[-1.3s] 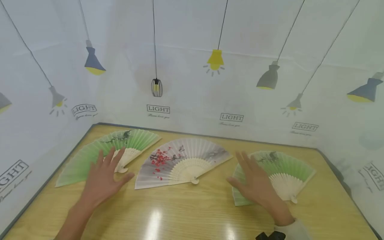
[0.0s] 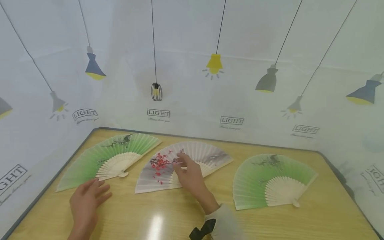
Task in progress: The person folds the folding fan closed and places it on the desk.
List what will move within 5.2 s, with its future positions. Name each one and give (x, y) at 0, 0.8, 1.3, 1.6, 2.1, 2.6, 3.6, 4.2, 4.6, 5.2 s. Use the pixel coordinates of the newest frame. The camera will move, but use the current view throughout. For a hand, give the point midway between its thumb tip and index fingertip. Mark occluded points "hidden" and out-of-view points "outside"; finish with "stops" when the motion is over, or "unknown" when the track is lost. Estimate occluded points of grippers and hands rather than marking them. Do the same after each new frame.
green folding fan: (113, 155) (113, 155) (113, 155) (113, 155) (116, 157) (121, 150) (154, 139) (167, 142) (177, 141) (177, 144)
left hand: (103, 175) (104, 176) (104, 175) (103, 175) (102, 175) (109, 169) (134, 161) (147, 160) (156, 158) (158, 157)
right hand: (176, 156) (154, 160) (145, 158) (141, 155) (141, 155) (147, 154) (183, 153) (194, 156) (204, 156) (203, 157)

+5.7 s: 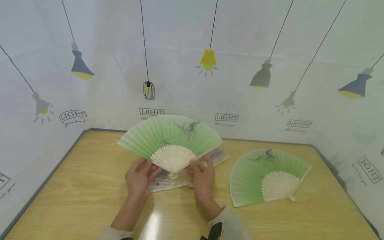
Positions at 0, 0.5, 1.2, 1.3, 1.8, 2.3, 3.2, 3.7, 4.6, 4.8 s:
green folding fan: (172, 144) (173, 147) (173, 147) (173, 147) (173, 149) (174, 150) (173, 151) stops
left hand: (154, 157) (157, 157) (157, 157) (157, 157) (158, 157) (159, 156) (160, 156) (160, 156) (162, 158) (163, 158)
right hand: (197, 154) (196, 154) (194, 153) (194, 153) (193, 153) (192, 154) (189, 155) (188, 155) stops

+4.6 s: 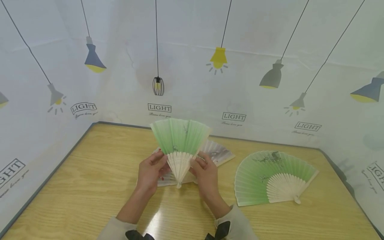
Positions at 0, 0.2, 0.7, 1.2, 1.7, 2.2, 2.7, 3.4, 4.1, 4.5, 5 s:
green folding fan: (180, 150) (180, 150) (180, 151) (180, 153) (180, 153) (180, 154) (180, 154) (179, 155) (180, 156) stops
left hand: (169, 154) (169, 154) (171, 155) (172, 155) (173, 155) (173, 155) (172, 155) (172, 154) (173, 155) (175, 155) (176, 156)
right hand: (193, 154) (193, 154) (192, 155) (190, 155) (189, 155) (188, 155) (188, 155) (186, 156) (185, 157) stops

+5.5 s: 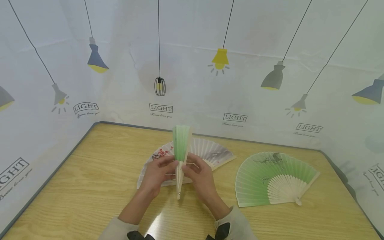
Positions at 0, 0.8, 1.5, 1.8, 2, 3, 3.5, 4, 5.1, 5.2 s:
green folding fan: (181, 159) (180, 161) (179, 162) (176, 160) (173, 159) (123, 163) (118, 166) (116, 169) (126, 169) (127, 169)
left hand: (179, 158) (179, 159) (179, 159) (176, 156) (173, 154) (125, 158) (120, 161) (118, 164) (124, 169) (124, 169)
right hand: (184, 158) (183, 156) (184, 156) (183, 156) (179, 158) (132, 169) (124, 172) (126, 172) (132, 173) (132, 174)

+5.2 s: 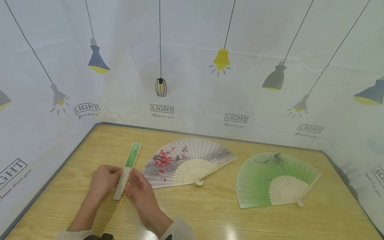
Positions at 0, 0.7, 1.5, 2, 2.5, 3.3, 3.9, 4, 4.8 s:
grey folding fan with red blossoms: (190, 160) (190, 160) (190, 160) (190, 160) (191, 160) (198, 152) (202, 148) (200, 149) (195, 151)
left hand: (125, 169) (127, 161) (168, 163) (177, 166) (176, 165) (173, 163) (171, 163) (169, 161) (172, 156)
right hand: (133, 175) (143, 169) (213, 166) (222, 168) (212, 165) (216, 162) unknown

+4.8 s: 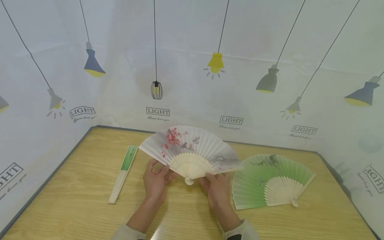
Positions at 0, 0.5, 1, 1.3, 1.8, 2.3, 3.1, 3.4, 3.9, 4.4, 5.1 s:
grey folding fan with red blossoms: (190, 153) (189, 154) (189, 156) (189, 156) (189, 157) (188, 158) (187, 160) (187, 161) (187, 162) stops
left hand: (168, 158) (167, 158) (170, 159) (170, 159) (171, 159) (172, 159) (174, 160) (174, 160) (175, 160) (176, 161) (177, 161)
right hand: (211, 165) (207, 167) (204, 167) (203, 167) (202, 167) (199, 167) (197, 166) (196, 167) (195, 167) (194, 168) (192, 168)

